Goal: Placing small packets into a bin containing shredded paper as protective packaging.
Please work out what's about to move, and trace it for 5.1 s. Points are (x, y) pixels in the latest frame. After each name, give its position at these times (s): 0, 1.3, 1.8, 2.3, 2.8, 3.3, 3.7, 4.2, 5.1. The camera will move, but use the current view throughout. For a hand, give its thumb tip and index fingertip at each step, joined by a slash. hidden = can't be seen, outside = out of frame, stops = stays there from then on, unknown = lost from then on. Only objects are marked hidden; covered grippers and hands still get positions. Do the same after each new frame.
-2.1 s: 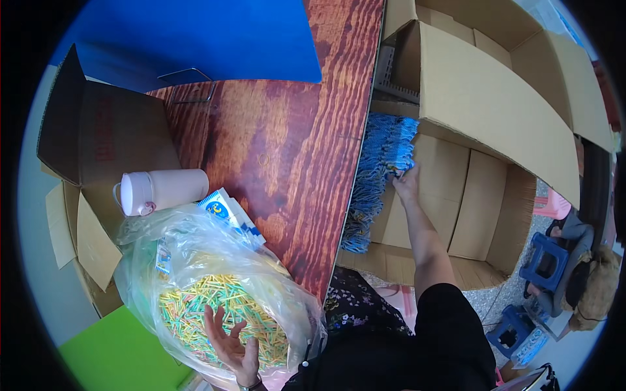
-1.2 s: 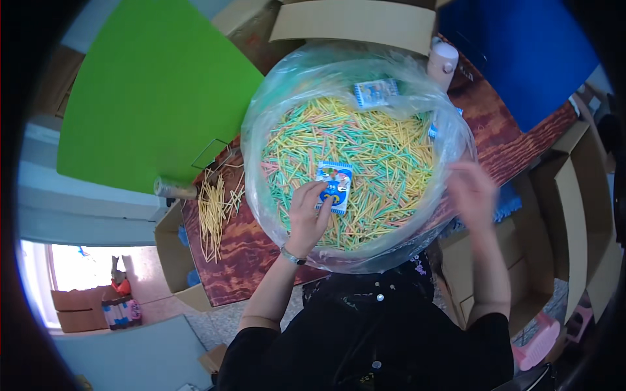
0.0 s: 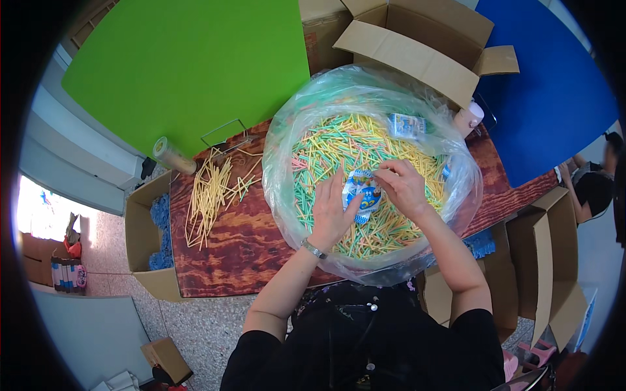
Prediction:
large clear plastic bag of colorful sticks: (370, 176) (370, 176) (372, 170) (374, 158) (377, 164) (377, 157) (379, 152) (376, 167) (377, 170)
blue and white cartoon packet: (362, 192) (375, 129) (368, 95) (361, 80) (361, 75) (360, 76) (368, 84) (359, 112) (371, 195)
wrapped stack of blue packets: (408, 126) (402, 134) (423, 146) (460, 121) (427, 101) hidden hidden hidden (412, 133)
left hand: (358, 195)/(348, 177) (374, 128)/(378, 130) (362, 92)/(366, 91) (352, 76)/(357, 74) (355, 73)/(357, 71) (356, 74)/(359, 73) (367, 83)/(371, 82) (356, 113)/(363, 109) (369, 200)/(374, 193)
right hand: (380, 178)/(381, 171) (414, 146)/(411, 122) (426, 141)/(424, 135) (479, 137)/(483, 119) (437, 114)/(429, 101) (435, 101)/(435, 94) (434, 99)/(435, 94) (437, 167)/(436, 163) (428, 170)/(421, 162)

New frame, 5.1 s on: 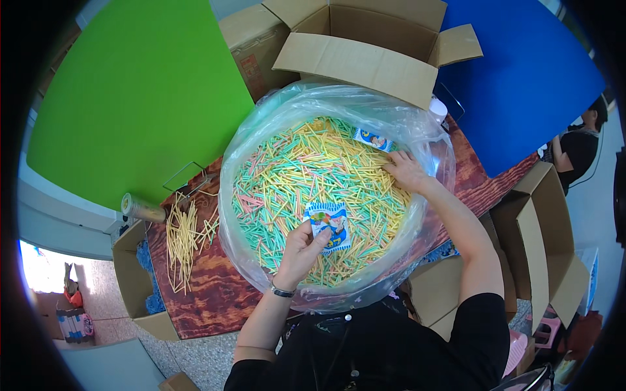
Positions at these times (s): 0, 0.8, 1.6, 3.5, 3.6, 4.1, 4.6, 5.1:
large clear plastic bag of colorful sticks: (333, 198) (331, 195) (318, 184) (330, 192) stops
blue and white cartoon packet: (329, 226) (311, 141) (275, 92) (373, 245) (366, 241) (354, 226) (386, 249) (349, 159)
wrapped stack of blue packets: (373, 140) (372, 140) hidden (385, 145) (379, 143) (386, 213) (455, 201) (457, 203)
left hand: (328, 232)/(333, 222) (309, 142)/(313, 136) (274, 90)/(279, 89) (364, 249)/(366, 238) (359, 246)/(360, 235) (348, 231)/(354, 224) (378, 252)/(378, 241) (342, 158)/(346, 147)
right hand: (395, 176)/(387, 169) (384, 152)/(370, 119) (359, 107)/(359, 93) (390, 160)/(393, 141) (381, 159)/(386, 130) (395, 232)/(390, 194) (450, 208)/(463, 188) (385, 185)/(378, 169)

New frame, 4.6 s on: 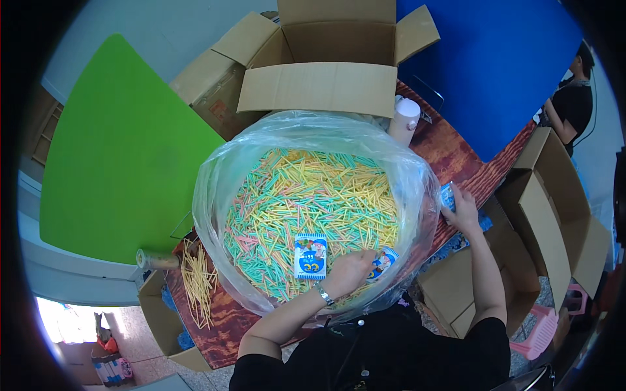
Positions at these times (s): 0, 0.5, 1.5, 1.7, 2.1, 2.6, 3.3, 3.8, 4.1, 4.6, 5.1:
large clear plastic bag of colorful sticks: (315, 217) (310, 219) (300, 211) (299, 214) (288, 218) (282, 226) (273, 231) (285, 231) (291, 236) (293, 240) (305, 230)
blue and white cartoon packet: (382, 263) (323, 187) (300, 251) (302, 275) (319, 348) (317, 356) (299, 349) (273, 341) (253, 346) (251, 308) (296, 97)
left hand: (374, 267)/(374, 257) (315, 189)/(317, 176) (288, 241)/(286, 237) (284, 264)/(283, 259) (295, 337)/(303, 329) (284, 337)/(294, 328) (280, 332)/(290, 332) (270, 340)/(260, 332) (239, 338)/(229, 325) (231, 297)/(222, 295) (288, 101)/(292, 91)
right hand: (445, 205)/(455, 181) (366, 202)/(355, 189) (345, 135)/(343, 123) (329, 125)/(331, 117) (291, 118)/(295, 114) (278, 140)/(278, 137) (276, 179)/(276, 159) (276, 179)/(279, 157) (277, 176)/(282, 155) (318, 167)/(327, 154) (336, 154)/(328, 149)

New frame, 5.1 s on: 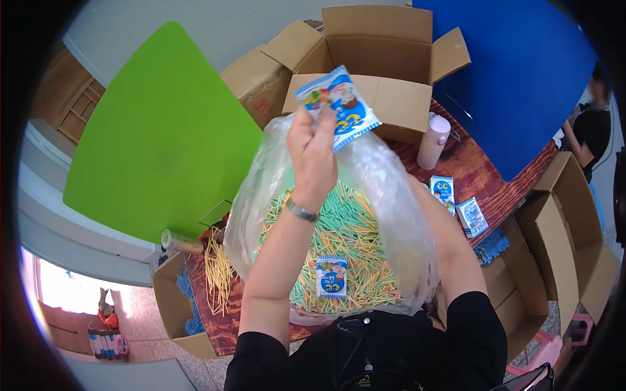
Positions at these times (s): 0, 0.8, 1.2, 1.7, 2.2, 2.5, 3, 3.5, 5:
large clear plastic bag of colorful sticks: (333, 230) (332, 235) (339, 231) (348, 229) (346, 231) (346, 234) (345, 233) (346, 233) (335, 235)
blue and white cartoon packet: (339, 107) (357, 150) (361, 148) (368, 151) (370, 159) (338, 154) (342, 153) (344, 154) (345, 259)
wrapped stack of blue packets: (471, 217) (471, 217) (471, 217) (471, 217) (471, 217) (471, 217) (468, 215) (389, 160) (385, 170)
left hand: (333, 110)/(336, 102) (359, 149)/(363, 149) (360, 146)/(364, 144) (366, 146)/(368, 144) (365, 153)/(369, 153) (337, 152)/(341, 149) (339, 149)/(343, 147) (341, 150)/(346, 150) (347, 266)/(336, 267)
right hand: (365, 164)/(358, 158) (376, 176)/(373, 171) (381, 176)/(380, 149) (422, 178)/(410, 170) (400, 177)/(394, 171) (402, 173)/(399, 165) (468, 232)/(477, 206) (395, 177)/(391, 155) (390, 212)/(397, 200)

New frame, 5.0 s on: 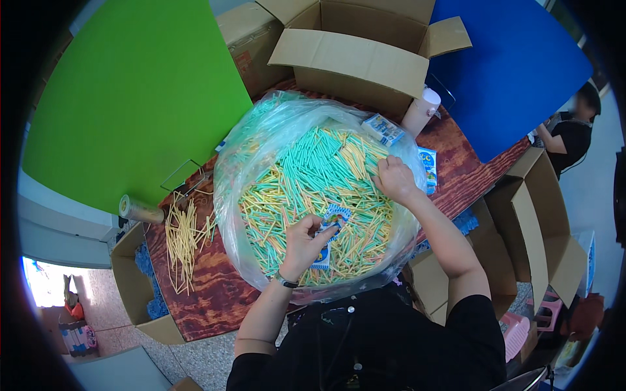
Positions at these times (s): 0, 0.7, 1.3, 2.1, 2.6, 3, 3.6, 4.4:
blue and white cartoon packet: (334, 221) (335, 214) (332, 209) (330, 209) (331, 209) (326, 206) (323, 191) (271, 192)
small handful of colorful sticks: hidden (383, 164) (376, 175) (350, 197) (343, 199) hidden hidden hidden
left hand: (336, 229)/(323, 230) (336, 224)/(326, 224) (334, 216)/(321, 214) (323, 213)/(318, 210) (320, 215)/(321, 207) (330, 208)/(321, 197) (324, 198)/(315, 186) (263, 193)/(261, 195)
right hand: (376, 178)/(384, 167) (383, 164)/(391, 163) (371, 185)/(370, 187) (359, 196)/(368, 184) (358, 196)/(365, 192) (354, 199)/(355, 198) (346, 194)/(323, 152) (284, 185)/(266, 168)

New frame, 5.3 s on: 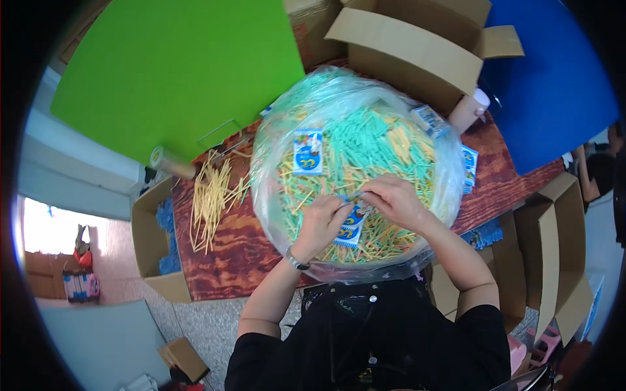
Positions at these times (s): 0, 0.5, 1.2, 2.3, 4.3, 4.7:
blue and white cartoon packet: (350, 214) (356, 210) (359, 203) (368, 187) (306, 162) (306, 164)
blue and white cartoon packet: hidden (349, 230) (349, 230) (349, 230) (349, 230) (355, 218)
small handful of colorful sticks: hidden hidden (415, 162) (387, 181) hidden hidden
left hand: (347, 209)/(342, 201) (356, 214)/(351, 213) (359, 209)/(352, 209) (361, 192)/(355, 187) (325, 191)/(320, 176) (348, 214)/(345, 208)
right hand: (364, 200)/(364, 193) (408, 177)/(409, 164) (420, 165)/(427, 161) (403, 187)/(408, 175) (366, 201)/(364, 197) (359, 210)/(362, 202)

